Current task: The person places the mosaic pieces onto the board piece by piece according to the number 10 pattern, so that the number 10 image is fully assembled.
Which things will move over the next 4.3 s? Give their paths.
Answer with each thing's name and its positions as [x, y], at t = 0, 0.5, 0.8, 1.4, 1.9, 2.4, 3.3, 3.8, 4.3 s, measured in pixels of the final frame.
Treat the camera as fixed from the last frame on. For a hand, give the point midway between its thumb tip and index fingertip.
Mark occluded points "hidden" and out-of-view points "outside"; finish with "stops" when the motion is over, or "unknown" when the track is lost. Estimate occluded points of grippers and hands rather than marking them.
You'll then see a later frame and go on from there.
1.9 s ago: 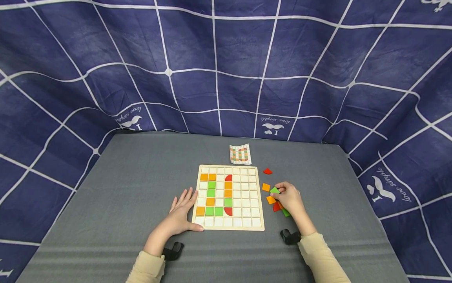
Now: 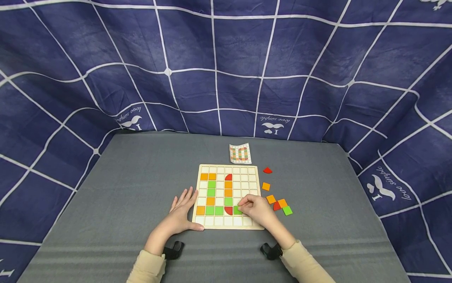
right hand: [236, 210] [236, 213] [237, 210] [258, 184] [270, 170] [267, 171] [265, 173] [261, 172] [265, 172]

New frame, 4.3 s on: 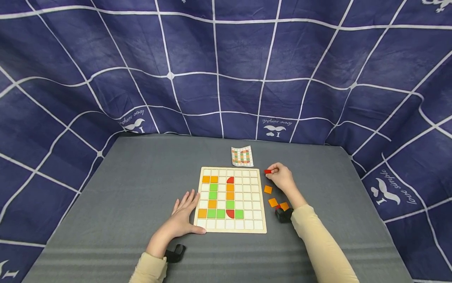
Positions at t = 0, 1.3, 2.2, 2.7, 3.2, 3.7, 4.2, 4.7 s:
red quarter-circle tile: [268, 171] [249, 213] stops
right hand: [267, 175] [245, 215] [244, 216] [259, 197] [266, 189] [265, 192] [270, 191] [265, 189]

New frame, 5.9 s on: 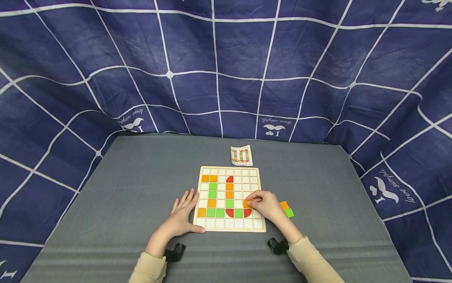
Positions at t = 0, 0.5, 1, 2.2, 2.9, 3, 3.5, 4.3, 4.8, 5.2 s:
orange square tile: [284, 205] [284, 205] hidden [284, 205] [286, 206] [287, 206] [286, 200] [265, 191] [251, 192] [248, 193]
right hand: [245, 205] [246, 206] [261, 193] [281, 207] [283, 210] [283, 210] [281, 205] [264, 192] [249, 192] [245, 193]

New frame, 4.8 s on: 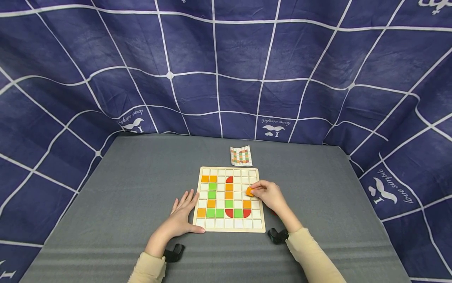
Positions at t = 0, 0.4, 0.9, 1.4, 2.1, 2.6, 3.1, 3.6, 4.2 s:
green square tile: [289, 218] [289, 218] [289, 218] [289, 218] [289, 218] [289, 218] [289, 218] [289, 219] [281, 205]
right hand: [249, 192] [245, 194] [244, 196] [251, 191] [279, 194] [283, 211] [283, 221] [287, 224] [279, 208]

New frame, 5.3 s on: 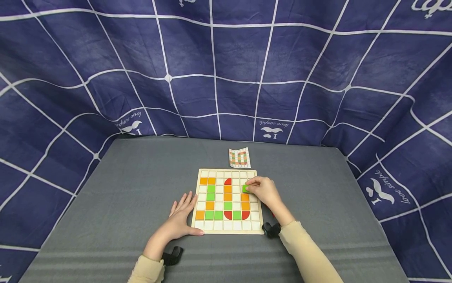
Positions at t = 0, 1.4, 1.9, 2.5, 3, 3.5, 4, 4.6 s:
red quarter-circle tile: [275, 212] [275, 212] [275, 212] [275, 212] [275, 210] [273, 213] [273, 198] [263, 184]
right hand: [244, 188] [256, 182] [272, 197] [275, 212] [274, 216] [274, 218] [272, 202] [259, 188]

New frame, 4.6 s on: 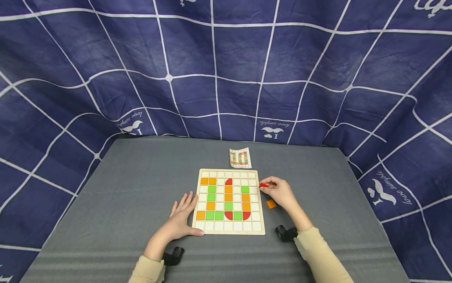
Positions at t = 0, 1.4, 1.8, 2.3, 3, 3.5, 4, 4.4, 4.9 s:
red quarter-circle tile: [263, 185] [245, 180] stops
orange square tile: [271, 204] [271, 204] [271, 204] [271, 204] [271, 204] [271, 203] [274, 204] [273, 203] [261, 186]
right hand: [260, 188] [243, 179] [242, 182] [244, 182] [268, 197] [268, 207] [269, 208] [272, 206] [261, 187]

